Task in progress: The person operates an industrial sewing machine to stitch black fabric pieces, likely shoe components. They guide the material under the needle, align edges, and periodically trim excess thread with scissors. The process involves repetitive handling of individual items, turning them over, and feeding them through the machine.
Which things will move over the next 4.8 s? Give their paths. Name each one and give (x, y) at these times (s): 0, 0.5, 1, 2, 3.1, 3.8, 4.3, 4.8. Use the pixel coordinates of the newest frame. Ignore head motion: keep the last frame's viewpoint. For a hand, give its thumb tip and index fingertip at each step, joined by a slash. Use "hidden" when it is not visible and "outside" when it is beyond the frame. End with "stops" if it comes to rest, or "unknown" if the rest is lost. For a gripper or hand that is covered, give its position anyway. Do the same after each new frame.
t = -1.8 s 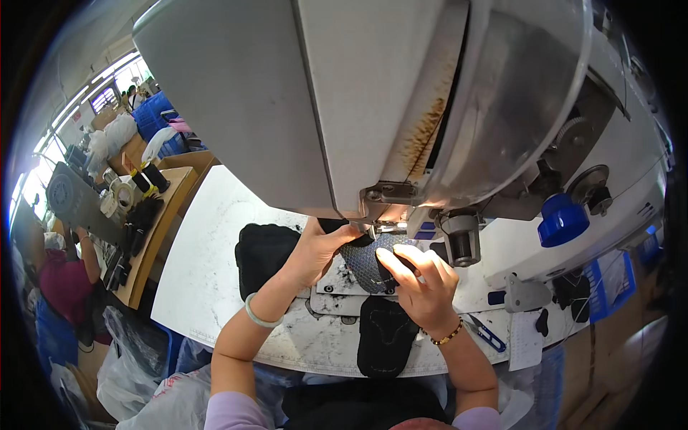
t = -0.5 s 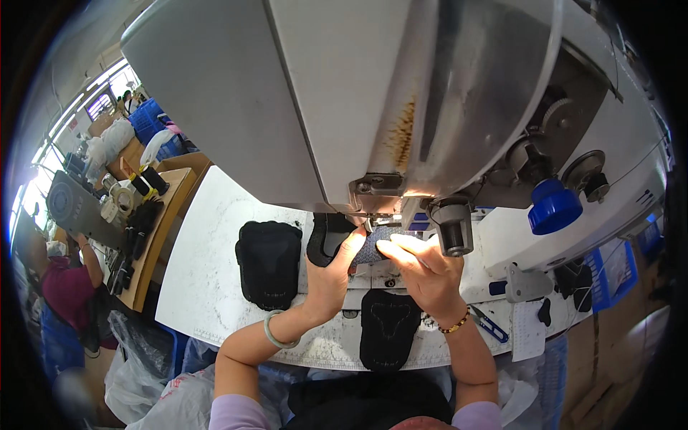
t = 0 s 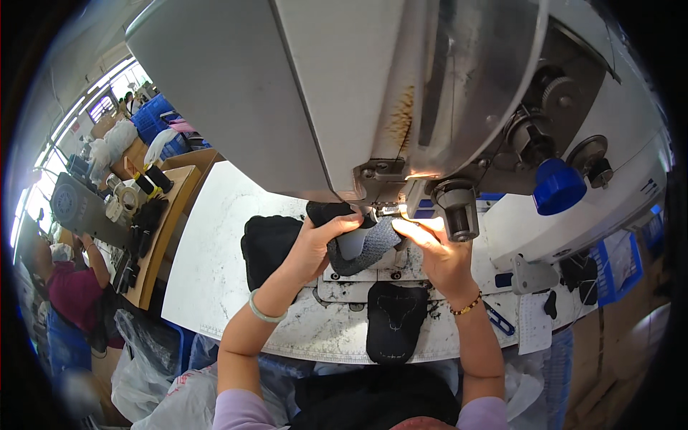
black mesh shoe tongue: (360, 238) (363, 242) (367, 241) (376, 238) (386, 243) (376, 238) (373, 230) (378, 230)
left hand: (349, 218)/(358, 210) (362, 229)/(364, 224) (367, 228)/(368, 225) (357, 251)/(382, 222) (368, 254)/(382, 242) (350, 241)/(369, 227) (352, 225)/(360, 215) (350, 229)/(366, 220)
right hand: (424, 235)/(401, 226) (424, 244)/(430, 244) (398, 248)/(397, 271) (400, 241)/(402, 264) (412, 258)/(408, 251) (393, 259)/(385, 249) (395, 248)/(387, 235) (394, 243)/(391, 227)

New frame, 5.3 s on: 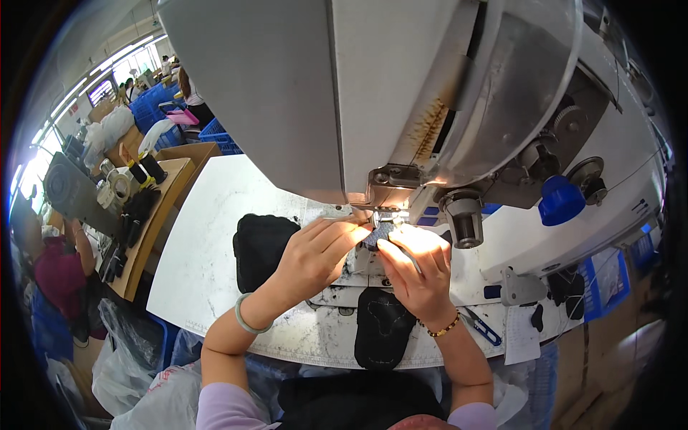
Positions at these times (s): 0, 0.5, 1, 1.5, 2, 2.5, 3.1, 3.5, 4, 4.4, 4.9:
black mesh shoe tongue: (376, 235) (382, 234) (354, 253) (372, 255) (377, 250) (368, 244) (369, 234) (371, 236) (377, 234) (350, 247) (351, 258)
left hand: (343, 245)/(362, 232) (355, 257)/(373, 236) (336, 249)/(361, 226) (339, 268)/(368, 239) (350, 258)/(368, 232) (344, 245)/(363, 221) (339, 229)/(358, 220) (338, 244)/(364, 228) (349, 261)/(366, 232) (346, 208)/(363, 208) (346, 234)/(357, 222)
right hand: (382, 261)/(382, 248) (393, 249)/(394, 234) (390, 245)/(392, 231) (379, 279)/(373, 271) (393, 273)/(387, 262) (389, 263)/(380, 249) (385, 255)/(382, 238) (388, 250)/(390, 235) (380, 260)/(377, 244) (382, 259)/(377, 244) (386, 266)/(374, 252)

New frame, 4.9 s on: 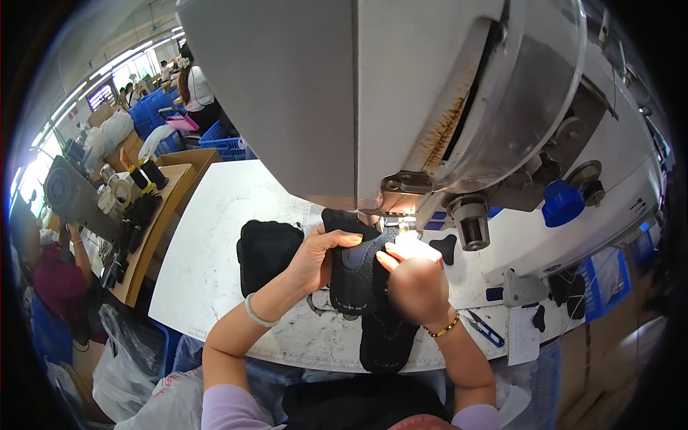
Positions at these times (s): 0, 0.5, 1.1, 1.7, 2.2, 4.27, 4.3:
black mesh shoe tongue: (356, 263) (367, 265) (388, 261) (384, 255) (373, 253) (273, 268) (273, 268)
small black T-shaped patch: (444, 248) (444, 248) hidden hidden hidden (396, 334) (397, 335)
left hand: (351, 239)/(361, 228) (356, 238)/(363, 230) (383, 255)/(378, 240) (380, 245)/(375, 230) (355, 225)/(363, 221) (377, 320)/(377, 296) (378, 320)/(377, 297)
right hand: (390, 270)/(378, 257) (398, 268)/(388, 255) (409, 263)/(411, 244) (420, 257)/(409, 241) (408, 264)/(396, 251) (398, 337)/(404, 332) (397, 337)/(403, 332)

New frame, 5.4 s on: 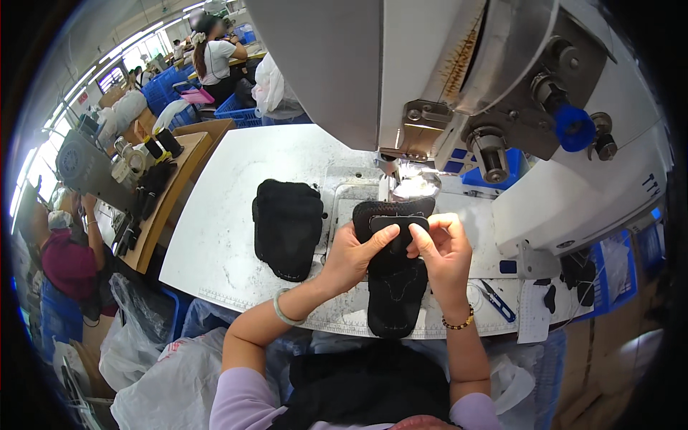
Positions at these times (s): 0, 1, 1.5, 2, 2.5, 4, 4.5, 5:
black mesh shoe tongue: (392, 239) (388, 238) (393, 236) (396, 206) (399, 208) (394, 198) (395, 188) (390, 190)
small black T-shaped patch: (398, 230) (392, 231) (388, 220) (382, 185) (384, 192) (381, 187) (362, 186) (365, 197)
left hand: (392, 228)/(398, 225) (388, 229)/(393, 231) (381, 216)/(388, 214) (376, 171)/(384, 171) (377, 176)/(386, 175) (377, 179)/(385, 179) (377, 183)/(383, 187) (385, 189)/(389, 195)
right hand: (410, 231)/(426, 230) (404, 230)/(416, 236) (407, 254)/(391, 260) (399, 224)/(398, 196) (398, 229)/(400, 200) (434, 223)/(416, 202) (406, 227)/(396, 213) (433, 222)/(415, 207)

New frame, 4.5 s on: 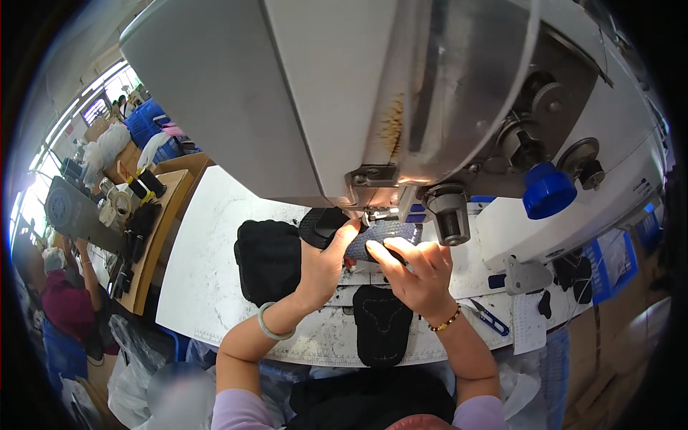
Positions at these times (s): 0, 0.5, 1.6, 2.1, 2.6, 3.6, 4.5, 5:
small black T-shaped patch: (335, 227) (340, 237) (350, 243) (362, 243) (373, 245) (371, 238) (365, 226) (363, 230)
left hand: (350, 222)/(357, 225) (358, 228)/(365, 232) (354, 233)/(356, 229) (334, 248)/(336, 235) (357, 255)/(364, 245) (354, 249)/(365, 237) (344, 230)/(359, 223) (333, 243)/(359, 231)
right hand: (385, 261)/(372, 251) (412, 253)/(392, 242) (406, 249)/(397, 243) (394, 259)/(381, 256) (400, 250)/(395, 246) (394, 257)/(383, 245) (384, 247)/(381, 230) (380, 259)/(372, 245)

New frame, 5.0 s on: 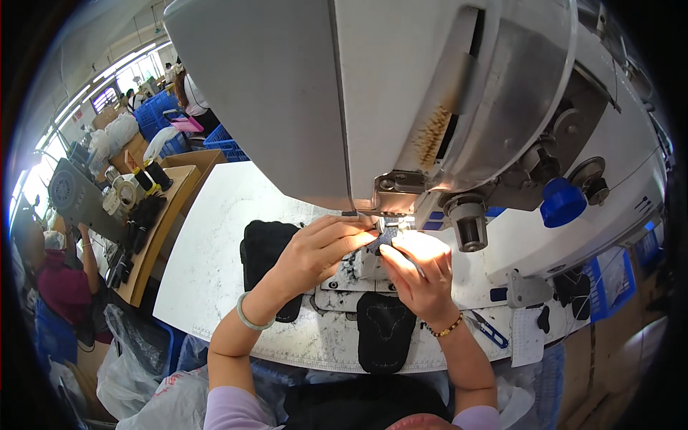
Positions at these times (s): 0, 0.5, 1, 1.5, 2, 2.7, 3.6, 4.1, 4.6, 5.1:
black mesh shoe tongue: (378, 241) (383, 242) (365, 258) (385, 261) (384, 256) (373, 240) (373, 230) (352, 237) (358, 251) (366, 256)
small black T-shaped patch: (373, 236) (364, 246) (355, 256) (381, 255) (382, 247) (370, 233) (365, 228) (362, 226) (362, 231) (364, 237)
left hand: (342, 248)/(370, 236) (354, 258)/(376, 241) (341, 265)/(373, 235) (367, 271)/(378, 242) (359, 260)/(375, 236) (350, 235)/(363, 225) (358, 240)/(357, 227) (366, 212)/(375, 213) (358, 225)/(367, 220) (361, 233)/(371, 228)
right hand: (387, 266)/(381, 251) (393, 257)/(393, 243) (396, 253)/(400, 240) (394, 283)/(395, 279) (397, 275)/(394, 266) (393, 260)/(390, 247) (396, 252)/(397, 236) (395, 253)/(394, 235) (386, 268)/(378, 253) (389, 272)/(379, 259)

